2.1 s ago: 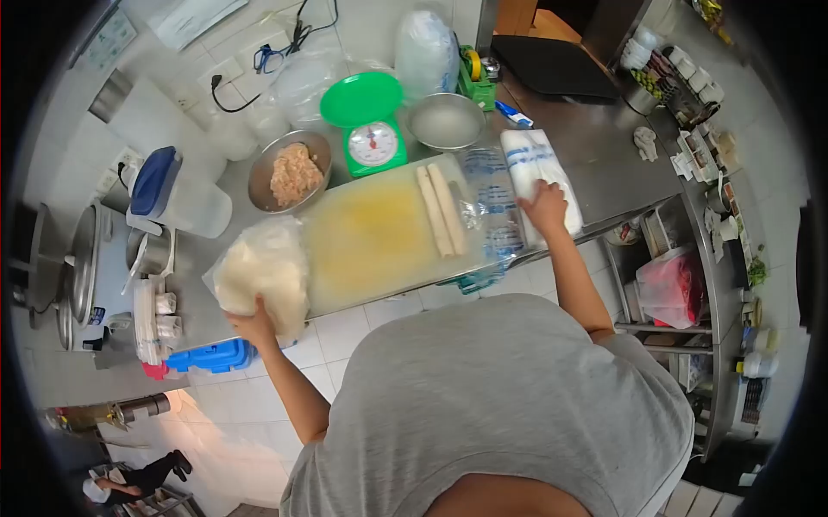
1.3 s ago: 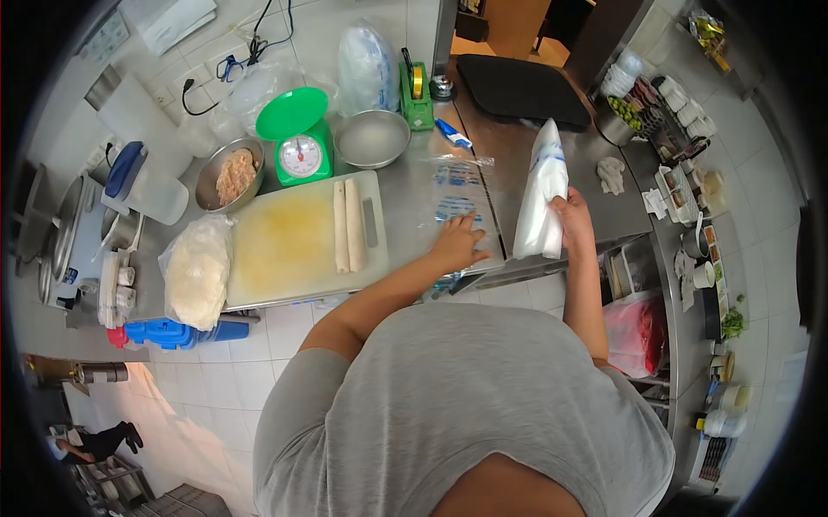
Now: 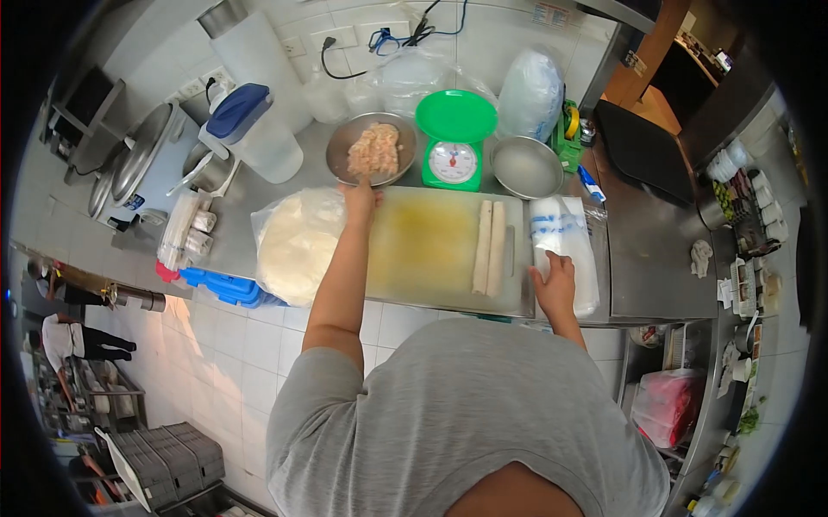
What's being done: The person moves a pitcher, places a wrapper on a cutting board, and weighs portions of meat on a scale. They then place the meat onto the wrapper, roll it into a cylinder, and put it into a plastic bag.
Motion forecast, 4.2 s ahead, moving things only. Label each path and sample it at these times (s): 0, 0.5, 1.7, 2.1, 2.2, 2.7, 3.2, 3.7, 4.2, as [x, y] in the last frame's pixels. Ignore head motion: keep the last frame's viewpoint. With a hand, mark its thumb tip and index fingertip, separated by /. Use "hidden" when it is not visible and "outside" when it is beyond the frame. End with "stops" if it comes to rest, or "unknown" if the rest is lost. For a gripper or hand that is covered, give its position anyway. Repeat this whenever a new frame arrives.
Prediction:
clear pitcher with blue lid: [256, 133] [256, 133] [266, 125] [276, 139] [284, 144] [602, 384] [708, 480] outside outside
left hand: [367, 171]/[352, 176] [265, 156]/[241, 172] [221, 137]/[218, 135] [238, 134]/[218, 135] unknown
right hand: [533, 270]/[549, 253] [564, 285]/[583, 274] [587, 313]/[607, 305] [576, 427]/[588, 422] unknown

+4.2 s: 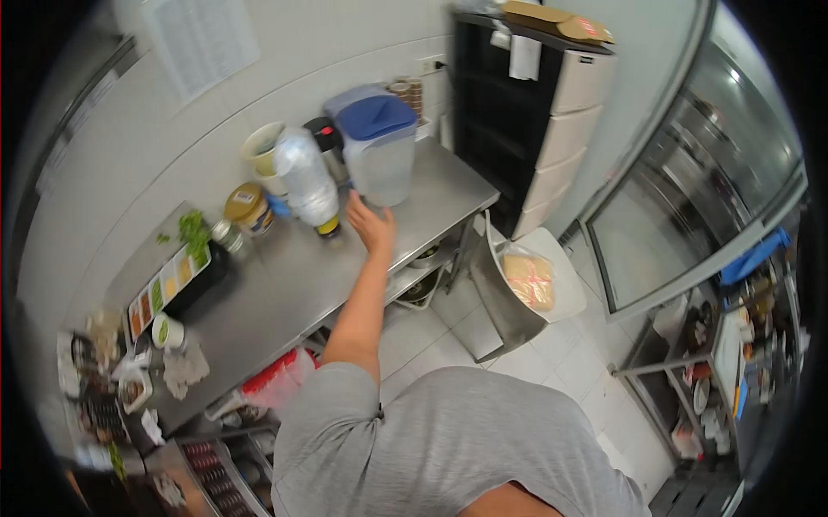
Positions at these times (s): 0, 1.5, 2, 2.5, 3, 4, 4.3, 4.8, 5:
left hand: [384, 211]/[353, 194] outside unknown
right hand: [520, 404]/[523, 402] [419, 513]/[414, 510] outside unknown

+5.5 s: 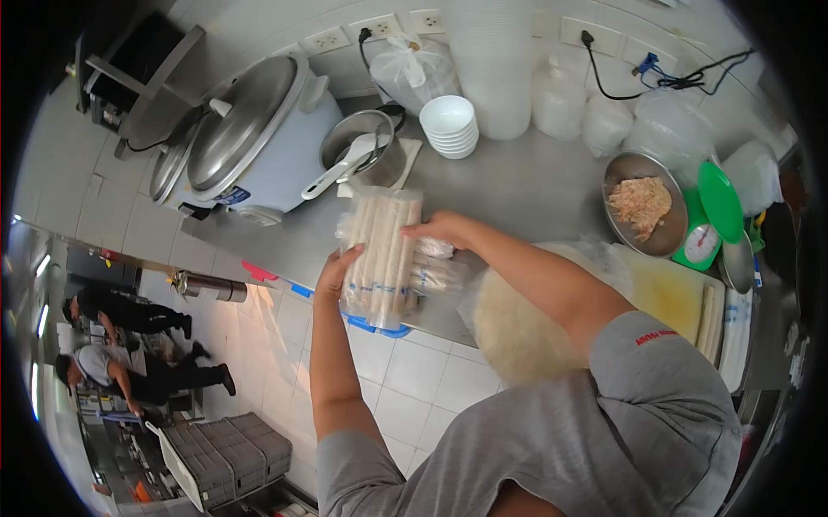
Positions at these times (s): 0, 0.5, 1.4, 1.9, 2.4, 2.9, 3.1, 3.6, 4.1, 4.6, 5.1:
bag of round wrappers: [527, 323] [527, 323] [527, 323] [527, 323] [542, 318] [544, 317] [545, 319] [531, 309] [538, 313] stops
bunch of packaged spring rolls: [388, 256] [527, 200] [549, 188] [552, 188] [552, 188] [551, 180] [551, 181] [543, 178] stops
left hand: [361, 245]/[362, 244] [522, 174]/[507, 171] [513, 226]/[507, 220] [499, 257]/[474, 241] [552, 268]/[517, 235] [545, 226]/[518, 202] [551, 234]/[518, 202] [494, 299]/[477, 292] [497, 275]/[488, 272] [568, 362]/[563, 330] [598, 355]/[593, 344]
right hand: [402, 231]/[418, 235] [560, 195]/[553, 210] [577, 190]/[574, 199] [595, 265]/[597, 252] [592, 356]/[607, 326] [587, 369]/[603, 339] [589, 367]/[600, 341] [576, 330]/[577, 321] [587, 318]/[587, 311] [587, 293]/[588, 287] [599, 301]/[599, 297]

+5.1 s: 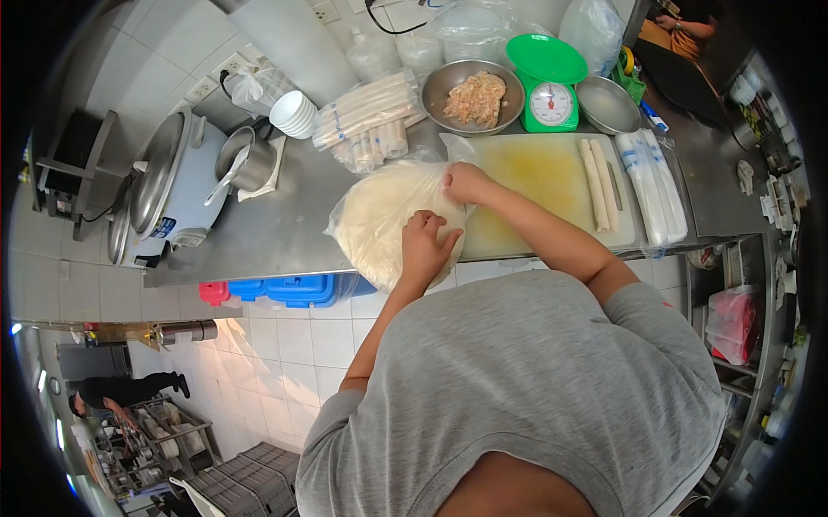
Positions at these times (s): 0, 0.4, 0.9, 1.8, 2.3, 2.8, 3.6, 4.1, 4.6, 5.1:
bag of round wrappers: [395, 224] [394, 222] [395, 224] [401, 185] [406, 224] [384, 222] [408, 225] [395, 229] [445, 232] [445, 232]
single round wrapper sheet: hidden hidden [418, 224] [372, 236] [528, 217] [550, 231] [516, 197] [525, 196] [525, 200] [497, 205]
left hand: [456, 233]/[443, 224] [451, 222]/[442, 218] [427, 212]/[430, 216] [288, 175]/[312, 175] [362, 197]/[328, 210] [348, 204]/[326, 216] [480, 189]/[468, 173] [456, 201]/[441, 192] [543, 221]/[519, 189] [480, 228]/[472, 209]
right hand: [448, 191]/[450, 188] [444, 188]/[445, 189] [439, 196]/[439, 195] [423, 238]/[407, 203] [578, 184]/[572, 189] [534, 189]/[539, 199] [569, 178]/[569, 173] [576, 171]/[576, 168] [543, 188]/[540, 185] [552, 172]/[547, 175]

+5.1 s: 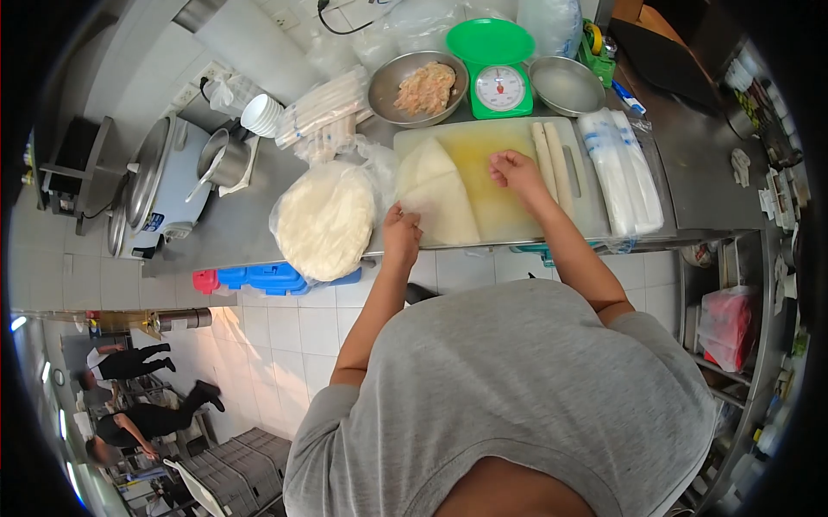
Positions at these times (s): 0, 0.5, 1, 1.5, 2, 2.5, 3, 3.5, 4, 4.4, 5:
single round wrapper sheet: [435, 194] [431, 179] [456, 185] [461, 186] [466, 192] stops
left hand: [417, 217]/[412, 198] [388, 153]/[373, 108] [404, 205]/[358, 188] [416, 220]/[377, 199] [406, 209]/[375, 188] [397, 195]/[376, 182] [396, 198]/[381, 183] [387, 197]/[378, 185] stops
right hand: [492, 158]/[489, 161] [500, 153]/[457, 165] [508, 177]/[516, 150] [519, 177]/[519, 165] [546, 106]/[564, 92] [524, 89]/[540, 81] [440, 180]/[452, 147] [419, 202]/[418, 166] [407, 225]/[399, 192] [482, 194]/[511, 157] [416, 197]/[421, 159]

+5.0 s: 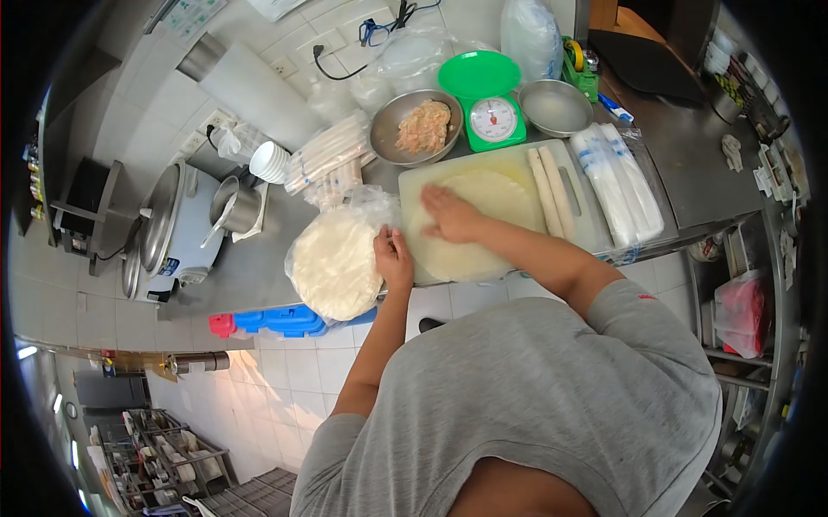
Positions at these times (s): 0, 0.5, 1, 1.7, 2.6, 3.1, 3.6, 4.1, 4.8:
portion of minced meat: hidden [410, 132] [410, 137] [401, 123] [480, 76] stops
right hand: [424, 234]/[426, 197] [408, 150]/[409, 129] [426, 160]/[426, 146] [394, 122]/[394, 118] [466, 62]/[485, 62] [464, 57]/[476, 55] [444, 33]/[465, 39] [469, 76]/[481, 73] [464, 47]/[474, 42]

